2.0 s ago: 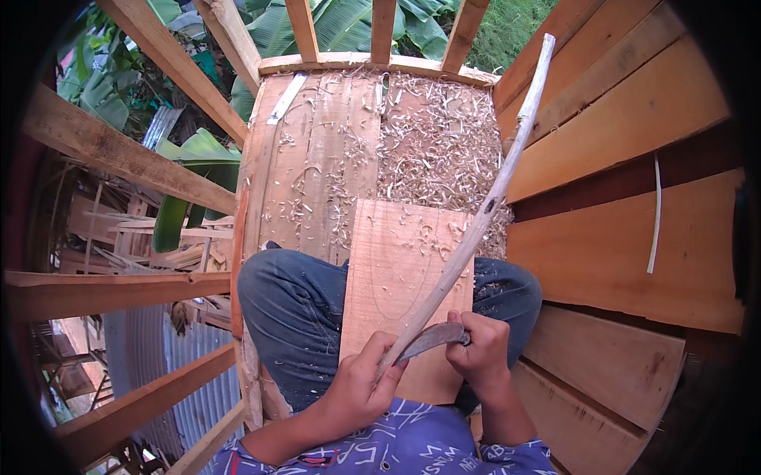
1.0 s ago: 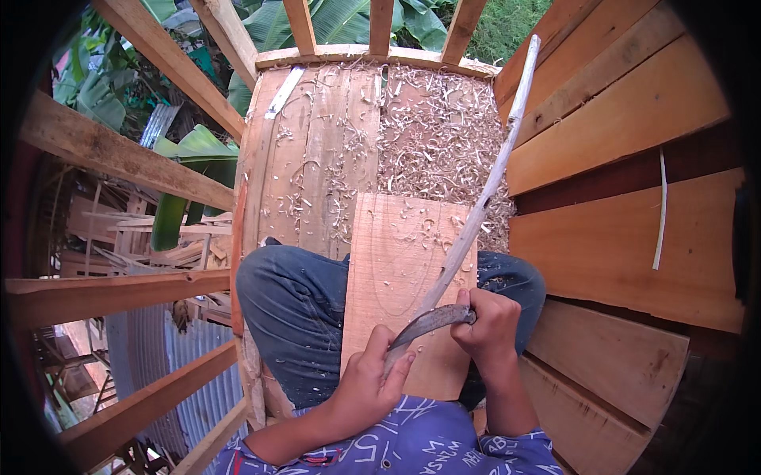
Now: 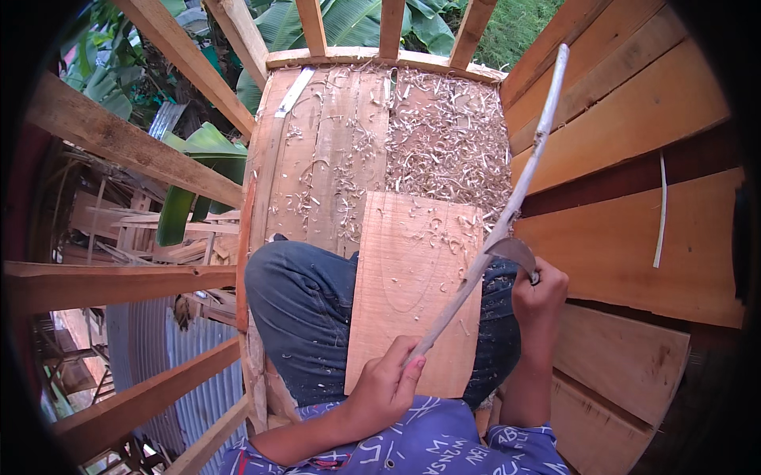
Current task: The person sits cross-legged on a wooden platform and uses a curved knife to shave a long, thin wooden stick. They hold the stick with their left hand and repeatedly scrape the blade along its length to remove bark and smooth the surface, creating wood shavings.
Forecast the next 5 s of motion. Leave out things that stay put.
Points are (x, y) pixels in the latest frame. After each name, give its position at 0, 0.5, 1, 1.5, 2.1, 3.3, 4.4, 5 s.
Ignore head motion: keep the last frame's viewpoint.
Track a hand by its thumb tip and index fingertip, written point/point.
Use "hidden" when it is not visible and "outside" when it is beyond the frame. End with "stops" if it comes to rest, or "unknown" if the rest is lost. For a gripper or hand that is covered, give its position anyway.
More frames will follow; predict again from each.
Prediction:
long thin wooden stick: (502, 226) (499, 226) (420, 172) (477, 189) (481, 202) (459, 208) (484, 213) (460, 202)
curved knife: (518, 253) (519, 232) (461, 273) (469, 253) (523, 225) (535, 238) (483, 266) (469, 299)
left hand: (418, 358)/(425, 346) (417, 361)/(422, 351) (392, 322)/(392, 313) (407, 347)/(408, 353) (396, 368)/(398, 381) (397, 361)/(395, 372) (392, 367)/(388, 395) (382, 355)/(378, 388)
right hand: (513, 255)/(520, 281) (522, 244)/(522, 262) (460, 308)/(465, 304) (473, 279)/(490, 287) (505, 260)/(522, 278) (515, 260)/(532, 284) (478, 293)/(499, 304) (465, 317)/(493, 322)

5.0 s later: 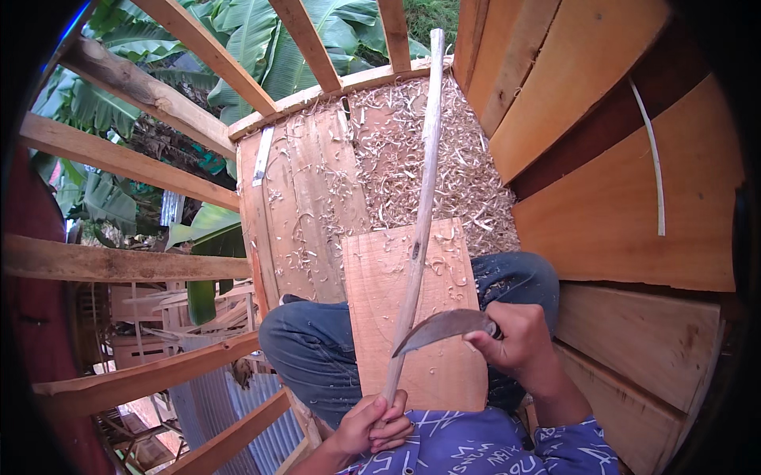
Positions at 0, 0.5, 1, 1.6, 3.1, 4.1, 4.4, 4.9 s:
long thin wooden stick: (423, 226) (421, 220) (415, 231) (393, 216) (446, 216) (464, 217) (460, 211) (501, 231)
curved knife: (458, 322) (414, 375) (433, 326) (442, 315) (421, 312) (486, 248) (451, 318) (479, 305)
left hand: (377, 394)/(384, 421) (382, 389)/(390, 415) (383, 392)/(391, 417) (360, 394)/(372, 419) (411, 376)/(408, 394) (411, 392)/(409, 396) (412, 392)/(404, 396) (415, 384)/(406, 387)
right hand: (453, 343)/(491, 337) (435, 368)/(476, 358) (443, 341)/(479, 334) (442, 332)/(473, 331) (405, 339)/(408, 330) (496, 273)/(505, 283) (471, 303)/(488, 315) (431, 330)/(429, 317)

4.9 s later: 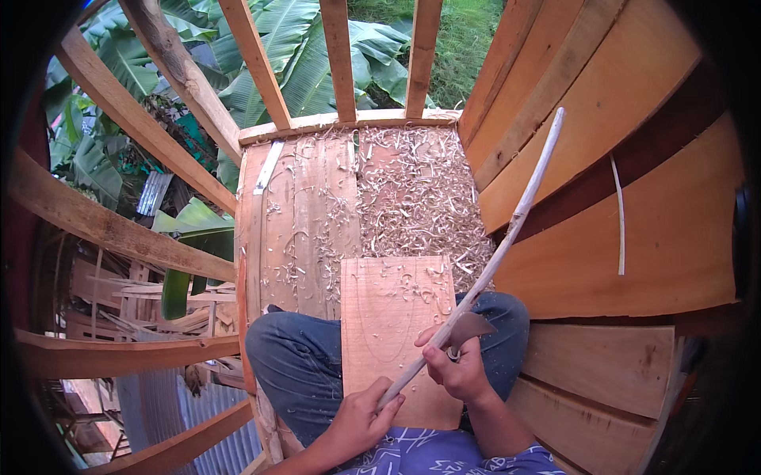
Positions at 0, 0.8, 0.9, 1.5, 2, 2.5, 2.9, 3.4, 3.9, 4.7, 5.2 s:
long thin wooden stick: (491, 268) (477, 248) (478, 249) (467, 256) (456, 256) (432, 248) (414, 261) (428, 276) (421, 259) (474, 282) (466, 267)
curved knife: (468, 328) (457, 317) (460, 317) (443, 336) (442, 324) (429, 314) (435, 296) (448, 275) (406, 334) (473, 298) (452, 307)
left hand: (401, 397)/(392, 400) (398, 391)/(386, 391) (399, 391)/(386, 392) (396, 390)/(383, 391) (390, 397)/(377, 399) (379, 396)/(367, 398) (371, 400)/(363, 402) (374, 407)/(370, 411) (365, 408)/(366, 419) (379, 408)/(379, 419) (388, 401)/(385, 408)
right hand: (425, 346)/(422, 336) (471, 316)/(481, 326) (477, 310)/(487, 322) (457, 334)/(466, 342) (464, 310)/(475, 325) (452, 299)/(462, 311) (449, 309)/(455, 312) (463, 289)/(468, 287) (440, 317)/(446, 318) (455, 297)/(453, 308) (427, 328)/(409, 338)

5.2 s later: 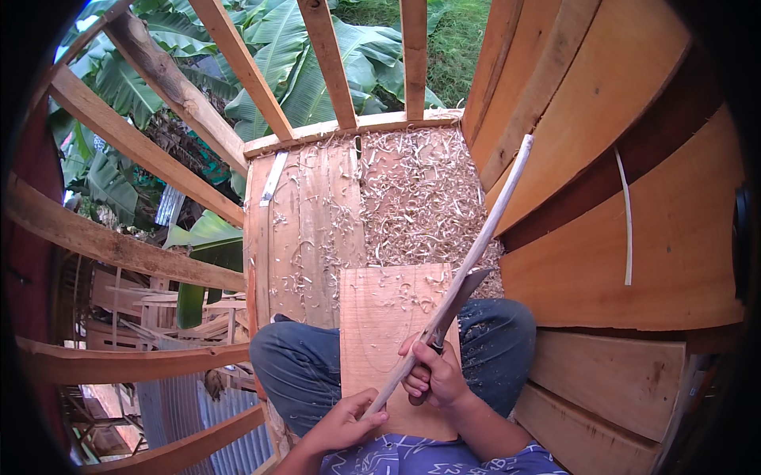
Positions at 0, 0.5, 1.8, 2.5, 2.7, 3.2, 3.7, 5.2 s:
long thin wooden stick: (463, 275) (459, 261) (422, 267) (388, 261) (389, 262) (426, 286) (398, 272) (441, 304)
curved knife: (447, 318) (442, 335) (437, 313) (395, 360) (397, 355) (447, 276) (401, 349) (510, 230)
left hand: (384, 411)/(382, 417) (367, 403)/(370, 424) (363, 419)/(369, 434) (356, 408)/(359, 422) (360, 409)/(363, 422) (376, 420)/(379, 431) (364, 411)/(366, 420) (381, 427)/(379, 430)
right hand: (420, 340)/(402, 349) (453, 332)/(463, 342) (461, 302)/(469, 312) (419, 349)/(426, 350) (421, 338)/(432, 346) (457, 296)/(463, 300) (426, 335)/(435, 342) (506, 261)/(509, 271)

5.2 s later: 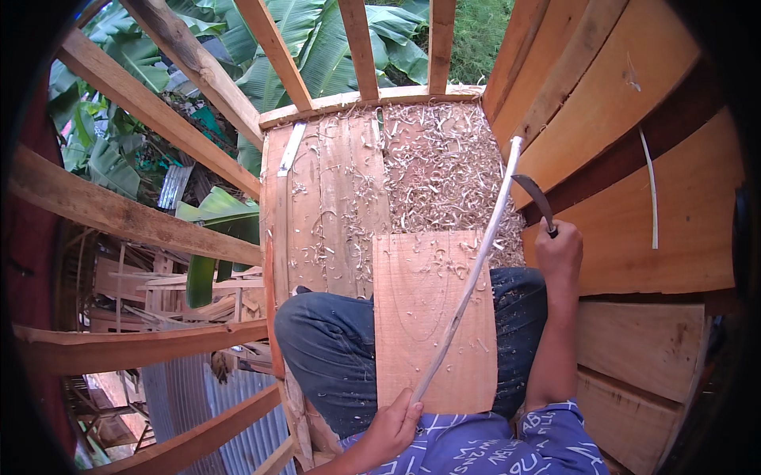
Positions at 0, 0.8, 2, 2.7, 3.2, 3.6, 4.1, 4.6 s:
long thin wooden stick: (476, 271) (442, 235) (483, 264) (445, 232) (455, 232) (418, 222) (519, 271) (487, 219)
curved knife: (540, 201) (450, 282) (537, 182) (454, 272) (448, 309) (530, 242) (548, 226) (505, 303)
left hand: (417, 399)/(413, 403) (408, 388)/(406, 396) (408, 406)/(412, 416) (413, 396)/(405, 403) (412, 389)/(401, 397) (397, 387)/(389, 392) (430, 406)/(432, 396) (441, 360)/(435, 363)
right hand: (536, 230)/(538, 240) (474, 261)/(482, 271) (523, 214)/(526, 232) (477, 268)/(482, 275) (467, 306)/(472, 305) (519, 258)/(527, 272) (536, 241)/(541, 264) (470, 318)/(472, 338)

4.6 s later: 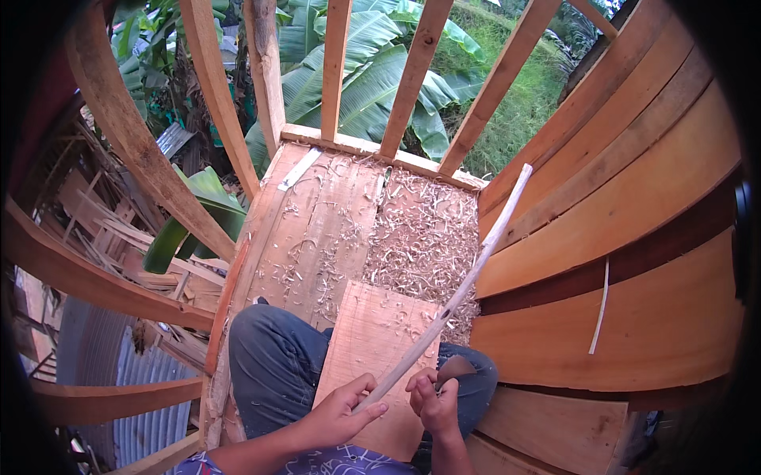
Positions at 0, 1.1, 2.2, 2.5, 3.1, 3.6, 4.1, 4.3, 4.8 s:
long thin wooden stick: (459, 297) (463, 311) (480, 342) (452, 299) (466, 294) (464, 287) (461, 303) (450, 296) (415, 296)
curved knife: (451, 370) (461, 344) (524, 294) (485, 353) (430, 384) (420, 370) (439, 355) (434, 349) (411, 334)
left hand: (384, 403)/(377, 405) (368, 429)/(364, 443) (371, 447)/(366, 462) (366, 411)/(359, 431) (390, 390)/(380, 413) (367, 407)/(355, 423) (358, 422)/(345, 434) (350, 423)/(338, 436) (338, 420)/(329, 435)
right hand: (418, 374)/(413, 393) (464, 343)/(485, 358) (521, 320)/(516, 349) (478, 359)/(470, 382) (415, 383)/(417, 386) (439, 367)/(445, 382) (460, 347)/(463, 366) (455, 343)/(458, 360) (435, 334)/(435, 344)

